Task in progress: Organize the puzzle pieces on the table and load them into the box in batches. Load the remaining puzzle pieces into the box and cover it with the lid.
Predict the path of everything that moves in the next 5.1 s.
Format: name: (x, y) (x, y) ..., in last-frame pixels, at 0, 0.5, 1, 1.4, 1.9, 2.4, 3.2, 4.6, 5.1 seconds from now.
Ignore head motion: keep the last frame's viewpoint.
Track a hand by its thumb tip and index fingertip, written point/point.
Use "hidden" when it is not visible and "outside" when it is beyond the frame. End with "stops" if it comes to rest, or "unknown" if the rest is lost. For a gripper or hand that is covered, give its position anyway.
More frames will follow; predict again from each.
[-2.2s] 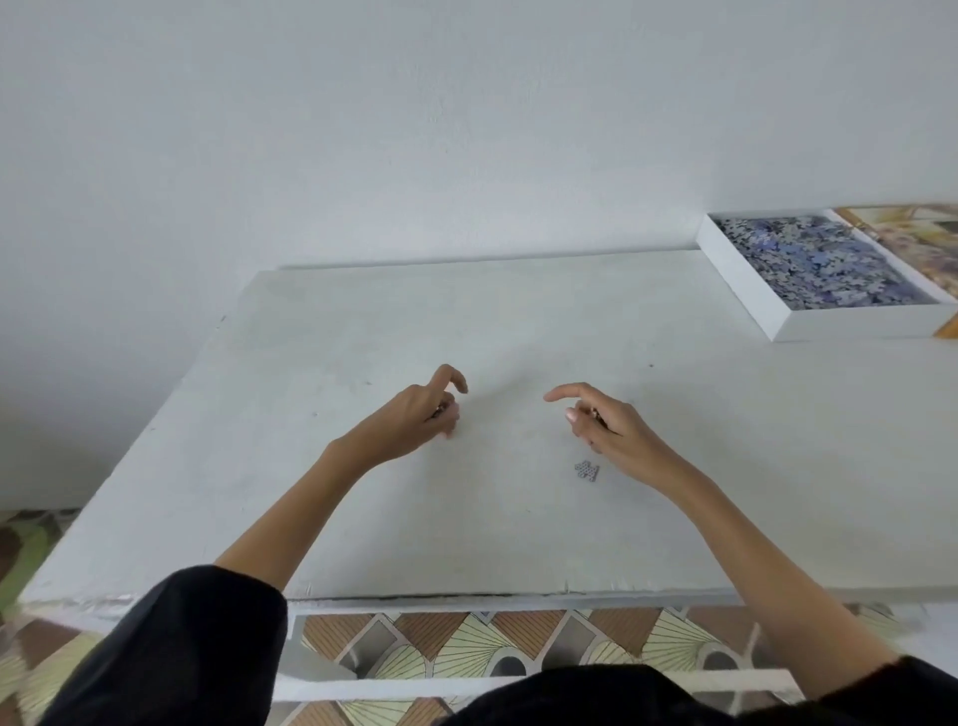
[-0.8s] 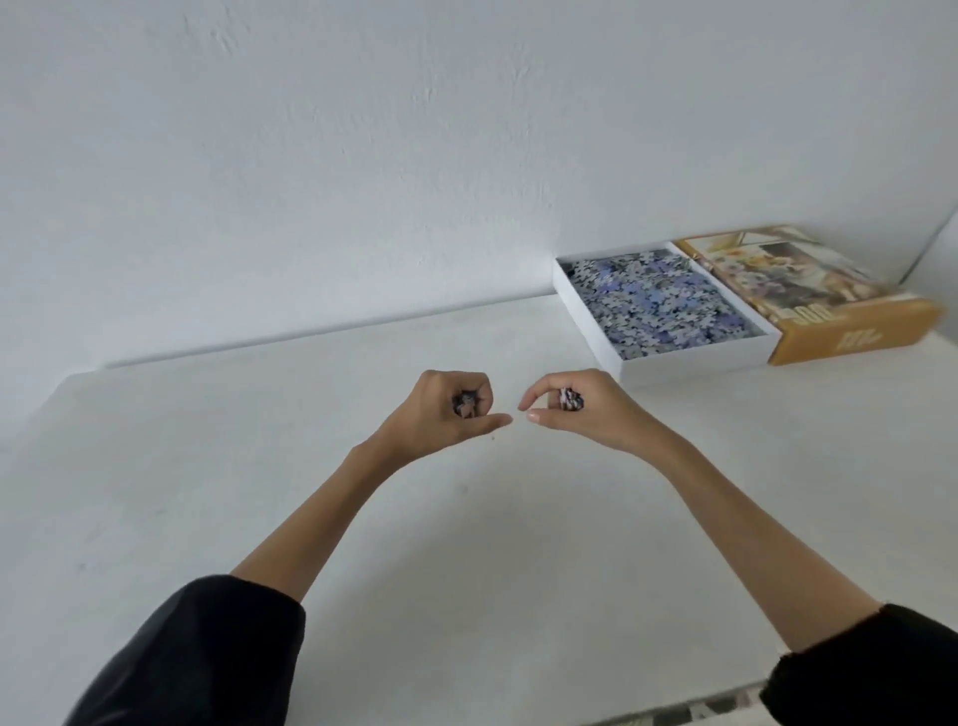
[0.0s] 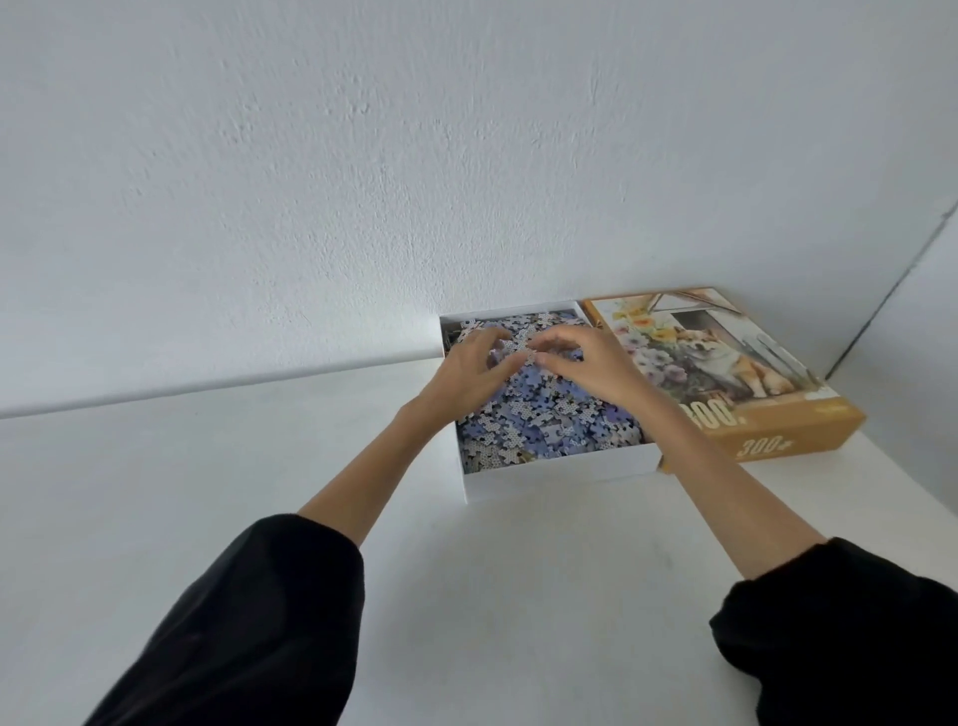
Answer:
white box of puzzle pieces: (545, 401) (545, 401) (508, 414) (406, 468) (220, 561) (151, 620) (181, 596) stops
left hand: (527, 352)/(511, 339) (487, 365)/(498, 345) (465, 380)/(468, 358) (345, 429)/(354, 400) (87, 533)/(133, 489) outside/(14, 562) (77, 582)/(99, 523) (83, 523)/(112, 477) (54, 659)/(81, 563)
right hand: (532, 357)/(524, 344) (578, 355)/(581, 340) (533, 377)/(528, 360) (427, 439)/(428, 407) (240, 532)/(238, 492) (141, 608)/(146, 557) (103, 588)/(148, 532) (119, 520)/(151, 462) (74, 645)/(113, 557)

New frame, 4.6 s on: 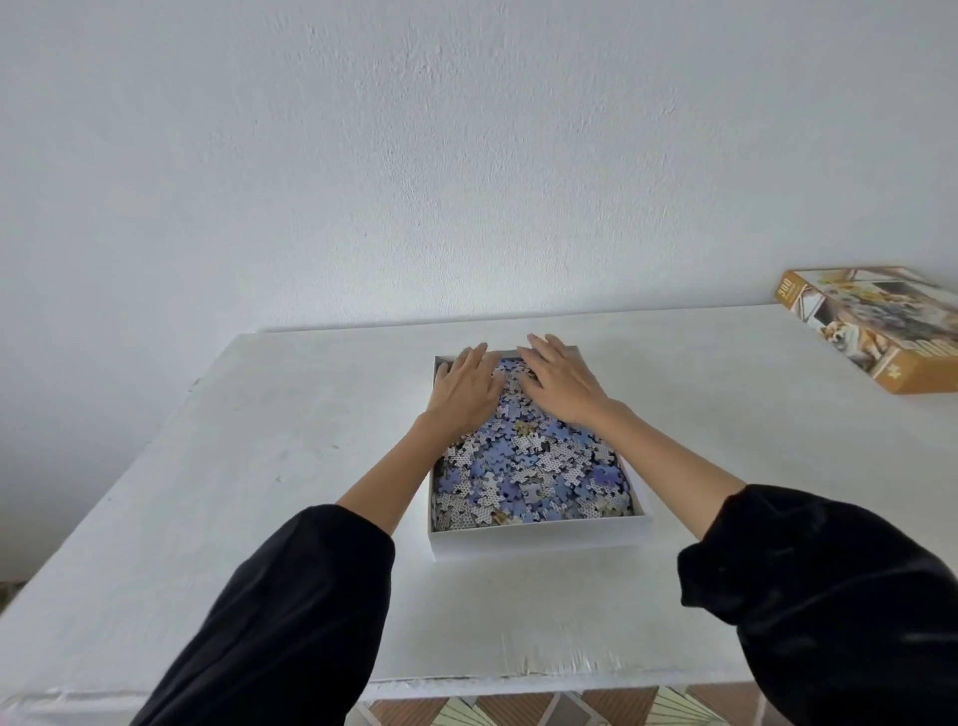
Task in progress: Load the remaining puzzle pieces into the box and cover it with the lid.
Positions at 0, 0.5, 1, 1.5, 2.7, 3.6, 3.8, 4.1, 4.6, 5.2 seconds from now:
orange box lid with dog picture: (883, 322) (883, 322) (883, 322) (883, 322) (897, 329) (696, 295) (617, 306) (541, 365) (527, 401) (528, 415)
left hand: (500, 372)/(498, 351) (518, 440)/(502, 396) (521, 472)/(503, 404) (626, 351)/(621, 339) (882, 312)/(847, 302) (664, 277)/(648, 258) (578, 286)/(563, 264) (496, 352)/(484, 325) (476, 388)/(465, 359) (478, 400)/(465, 370)
right hand: (517, 374)/(520, 345) (527, 434)/(528, 391) (528, 457)/(531, 404) (678, 353)/(669, 330) (944, 319)/(948, 302) (741, 286)/(747, 263) (659, 297)/(666, 271) (577, 363)/(589, 329) (560, 402)/(572, 362) (558, 415)/(571, 373)

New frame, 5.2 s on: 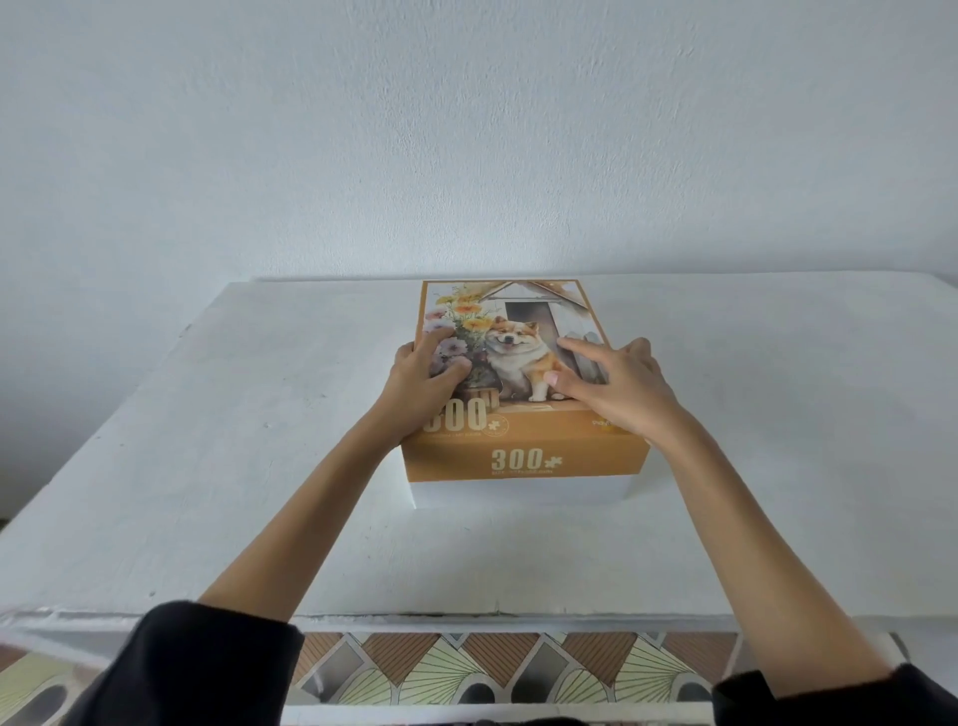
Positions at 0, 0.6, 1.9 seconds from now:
orange box lid with dog picture: (516, 371) (511, 399) (496, 302)
left hand: (465, 353)/(454, 323) (470, 383)/(450, 342) (489, 322)/(486, 309)
right hand: (544, 370)/(561, 329) (543, 395)/(556, 355) (528, 325)/(527, 311)

